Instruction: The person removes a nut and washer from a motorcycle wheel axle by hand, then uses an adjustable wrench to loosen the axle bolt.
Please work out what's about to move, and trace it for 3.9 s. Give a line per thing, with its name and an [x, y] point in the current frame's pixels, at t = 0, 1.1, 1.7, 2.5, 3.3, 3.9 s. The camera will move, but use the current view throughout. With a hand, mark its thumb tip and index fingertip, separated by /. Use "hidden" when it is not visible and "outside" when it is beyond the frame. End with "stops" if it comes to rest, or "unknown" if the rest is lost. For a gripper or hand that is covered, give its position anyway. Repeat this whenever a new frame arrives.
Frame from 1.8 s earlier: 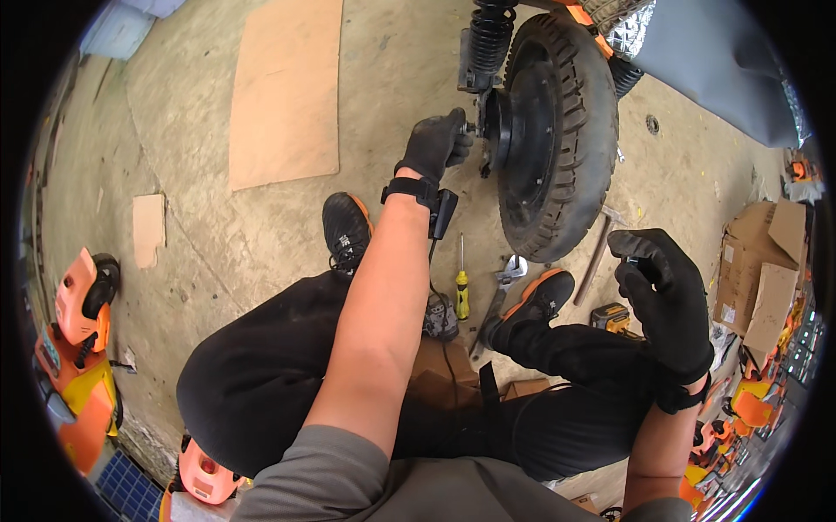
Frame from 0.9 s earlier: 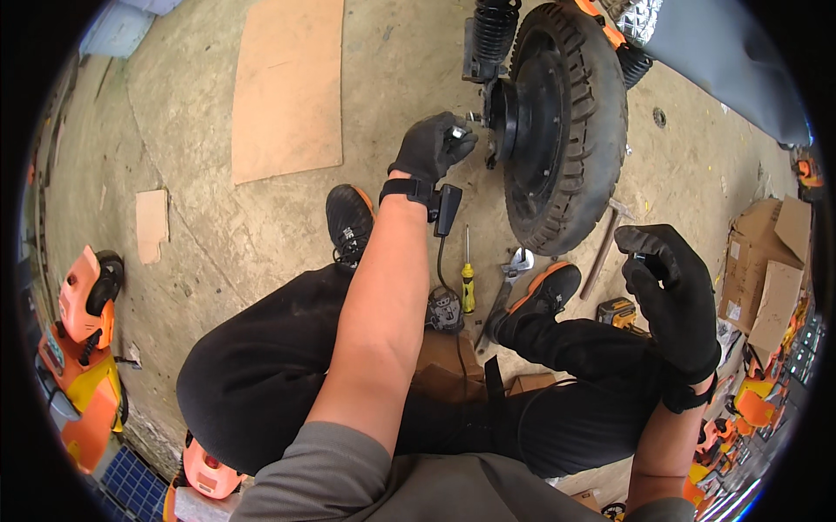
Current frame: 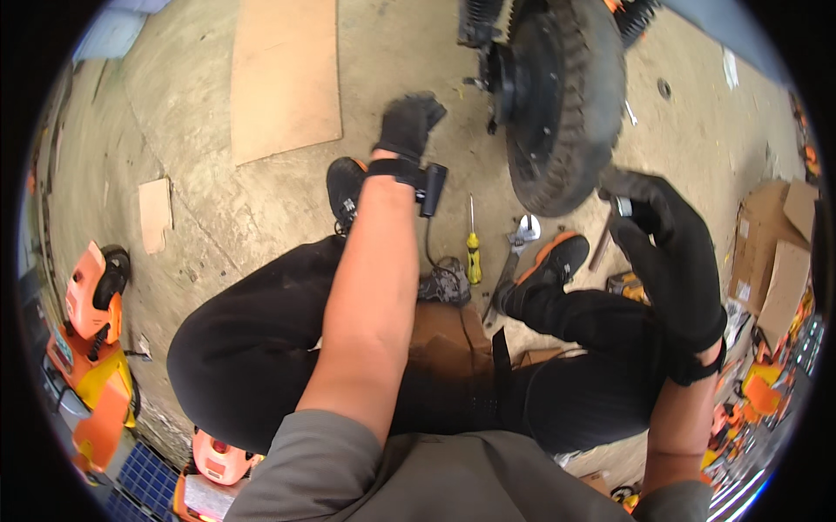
silver flanged hex nut: hidden [645, 198] [692, 195] [637, 199] [634, 207] [626, 198]
silver flanged hex nut: [623, 206] hidden hidden [471, 82] [476, 82] [481, 81]
left hand: [434, 107]/[435, 92] [625, 203]/[652, 166] [473, 85]/[496, 67] [464, 70]/[467, 79] [471, 67]/[475, 82] [477, 70]/[478, 73]
right hand: [622, 224]/[615, 180] [642, 223]/[657, 187] [693, 209]/[685, 164] [645, 205]/[629, 179] [639, 212]/[627, 187] [631, 203]/[620, 180]

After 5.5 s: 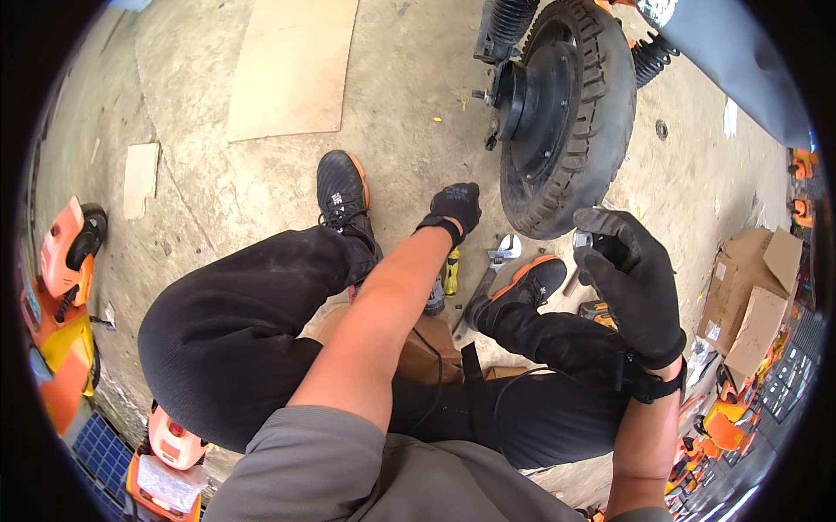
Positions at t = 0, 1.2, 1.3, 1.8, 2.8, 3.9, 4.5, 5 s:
silver flanged hex nut: [583, 240] [672, 267] [670, 265] [655, 246] [636, 241] [650, 230] [644, 225] [650, 223]
silver flanged hex nut: hidden [640, 230] [640, 230] [627, 216] [617, 204] [625, 196] [629, 209] [639, 204]
left hand: [476, 208]/[470, 198] [635, 240]/[653, 188] [633, 239]/[651, 187] [619, 225]/[636, 177] [609, 214]/[622, 165] [619, 198]/[624, 170] [609, 200]/[622, 190] [607, 215]/[625, 201]
right hand: [588, 259]/[583, 224] [687, 292]/[677, 233] [686, 290]/[675, 231] [672, 270]/[658, 216] [654, 255]/[642, 217] [648, 255]/[654, 210] [636, 252]/[648, 214] [639, 246]/[656, 208]

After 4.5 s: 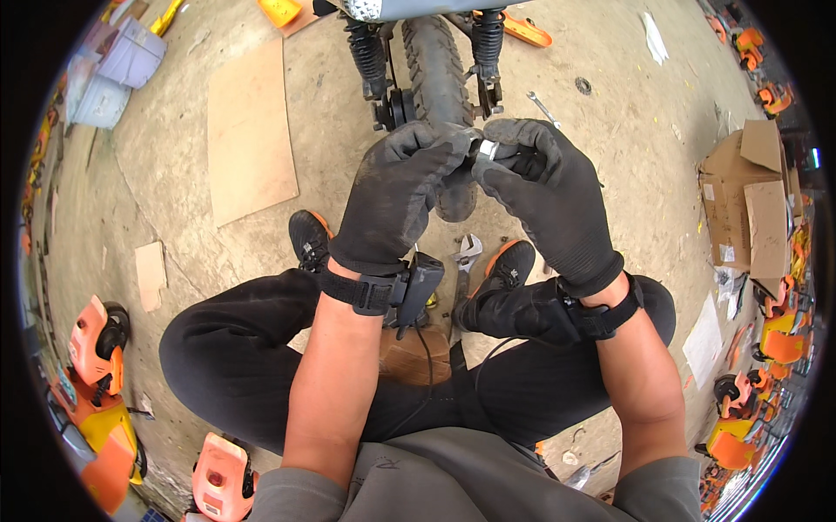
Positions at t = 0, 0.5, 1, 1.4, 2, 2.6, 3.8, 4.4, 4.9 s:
left hand: [445, 148]/[462, 137] [451, 160]/[467, 143] [444, 159]/[456, 146] [452, 144]/[471, 144] [443, 133]/[463, 120] [446, 133]/[466, 121] [441, 130]/[463, 119] [442, 129]/[457, 118] [446, 137]/[466, 119]
right hand: [488, 173]/[491, 141] [491, 168]/[497, 132] [492, 169]/[497, 131] [493, 171]/[497, 137] [511, 166]/[500, 127] stops

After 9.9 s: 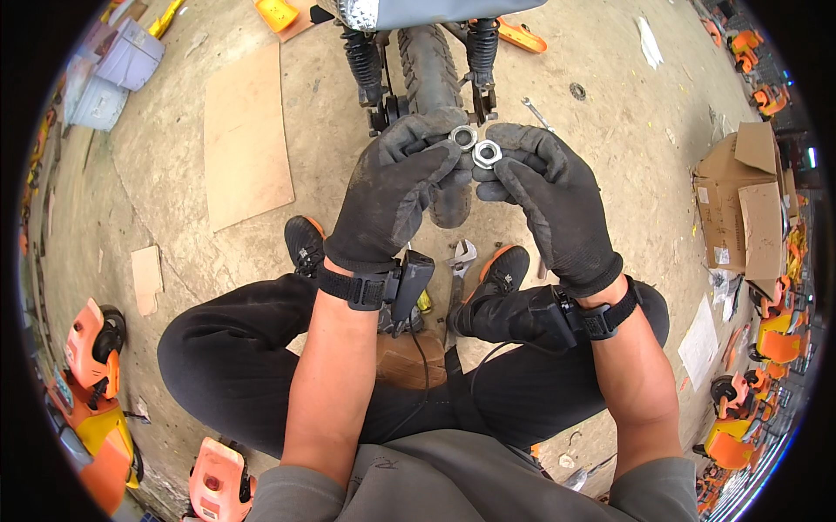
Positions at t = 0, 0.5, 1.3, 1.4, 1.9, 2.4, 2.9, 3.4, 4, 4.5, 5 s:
silver flanged hex nut: [487, 154] [487, 156] [489, 158] [489, 157] [486, 160] [477, 153] [390, 137] hidden hidden hidden [377, 136]
silver flanged hex nut: [462, 137] [465, 138] [467, 140] [468, 140] [465, 149] [463, 165] [511, 149] [505, 171] [442, 243] stops
left hand: [448, 148]/[462, 133] [445, 148]/[459, 133] [451, 150]/[464, 132] [450, 151]/[463, 132] [450, 144]/[468, 133] [453, 148]/[476, 135] [380, 148]/[393, 129] [373, 158]/[368, 141] [371, 133]/[377, 129] stops
right hand: [508, 162]/[492, 135] [510, 161]/[494, 139] [512, 158]/[494, 147] [508, 160]/[493, 147] [490, 179]/[492, 154] [512, 153]/[510, 129] [514, 158]/[500, 130] [504, 182]/[494, 160] [443, 258]/[439, 226] stops

